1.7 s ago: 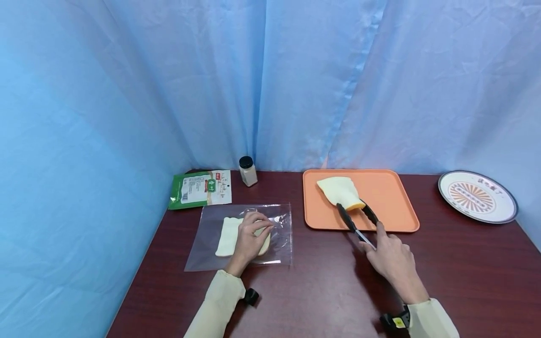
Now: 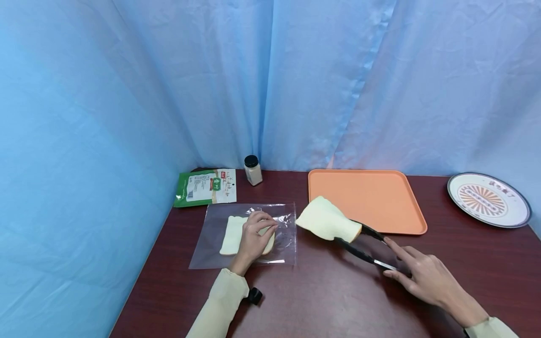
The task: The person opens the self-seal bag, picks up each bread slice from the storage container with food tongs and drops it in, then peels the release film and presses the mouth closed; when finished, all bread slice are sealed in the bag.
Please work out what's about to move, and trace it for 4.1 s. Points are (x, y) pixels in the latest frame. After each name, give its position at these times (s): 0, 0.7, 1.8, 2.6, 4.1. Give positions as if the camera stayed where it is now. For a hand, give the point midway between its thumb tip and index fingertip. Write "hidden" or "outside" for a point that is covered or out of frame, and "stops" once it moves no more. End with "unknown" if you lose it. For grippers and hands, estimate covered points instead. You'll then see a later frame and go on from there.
bread slice: (327, 221) (310, 234) (288, 232) (272, 233) (253, 231)
black-tipped metal food tongs: (385, 254) (371, 257) (344, 244) (328, 239) (305, 235)
right hand: (386, 254) (372, 256) (345, 245) (328, 239) (308, 235)

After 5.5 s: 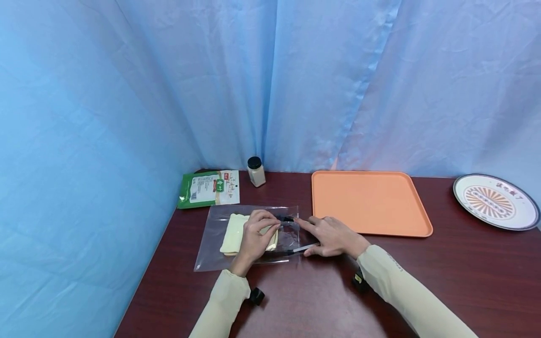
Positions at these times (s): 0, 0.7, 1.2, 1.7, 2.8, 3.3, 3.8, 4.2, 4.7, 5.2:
black-tipped metal food tongs: (303, 236) (314, 233) (348, 231) (391, 237) (489, 255) (508, 261) (503, 267) (495, 268) (495, 269) (494, 274)
right hand: (302, 235) (316, 233) (349, 231) (390, 236) (484, 249) (512, 255) (503, 267) (493, 268) (492, 270) (493, 259)

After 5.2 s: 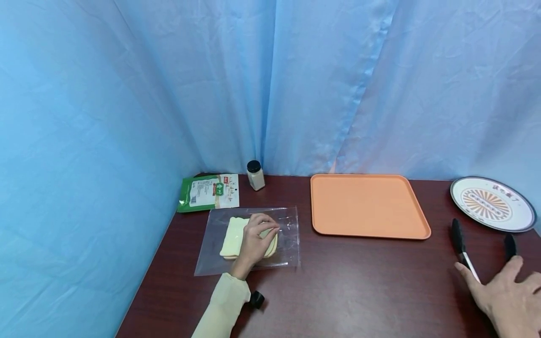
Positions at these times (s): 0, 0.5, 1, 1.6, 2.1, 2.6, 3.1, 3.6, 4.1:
left hand: (284, 226) (285, 227) (287, 229) (286, 229) (286, 230) (286, 225) (286, 210) (290, 206) (294, 208)
right hand: (490, 260) (425, 248) (367, 250) (315, 257) (299, 266) (294, 268) (300, 246) (305, 218) (302, 206)

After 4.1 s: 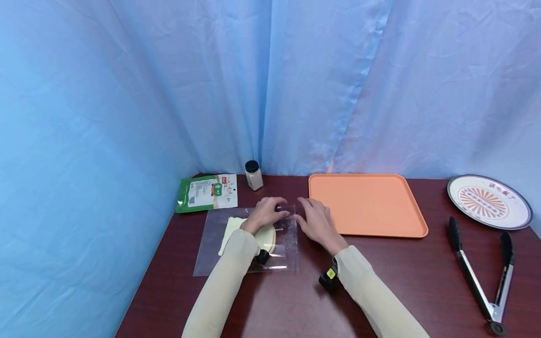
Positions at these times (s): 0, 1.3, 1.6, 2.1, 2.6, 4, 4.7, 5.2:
thin release film strip: (296, 238) (296, 240) (296, 240) (295, 240) (297, 238) (306, 236) (321, 242) (330, 244)
right hand: (300, 205) (296, 206) (297, 206) (301, 208) (309, 209) (333, 217) (352, 221) (367, 229)

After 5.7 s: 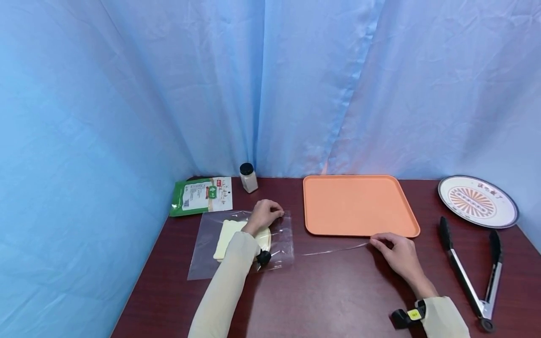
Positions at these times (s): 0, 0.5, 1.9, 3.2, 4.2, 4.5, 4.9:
clear self-seal plastic bag: (243, 243) (243, 243) (243, 242) (244, 250) (249, 265) stops
bread slice: (243, 239) (243, 239) (243, 239) (244, 247) (250, 256) stops
left hand: (288, 211) (288, 211) (270, 200) (242, 231) (239, 268) (243, 275) (230, 250)
right hand: (374, 238) (380, 241) (347, 241) (281, 281) (284, 249) (284, 244) (288, 232)

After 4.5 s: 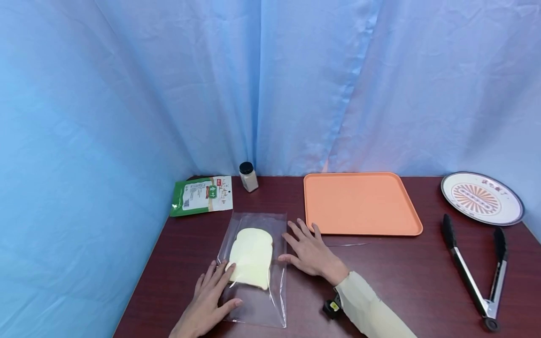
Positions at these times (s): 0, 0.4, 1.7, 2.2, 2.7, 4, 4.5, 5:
clear self-seal plastic bag: (250, 267) (249, 267) (250, 266) (248, 264) (249, 246) (250, 243) (256, 249) (241, 273)
bread slice: (251, 257) (250, 257) (250, 257) (248, 256) (249, 247) (255, 257) (261, 262) (246, 287)
bread slice: hidden hidden hidden hidden (249, 234) (256, 244) (259, 250) (244, 274)
left hand: (244, 276) (230, 251) (234, 226) (229, 224) (217, 218) (207, 232) (210, 236) (186, 259)
right hand: (285, 244) (289, 232) (285, 227) (284, 226) (284, 220) (291, 232) (295, 233) (283, 264)

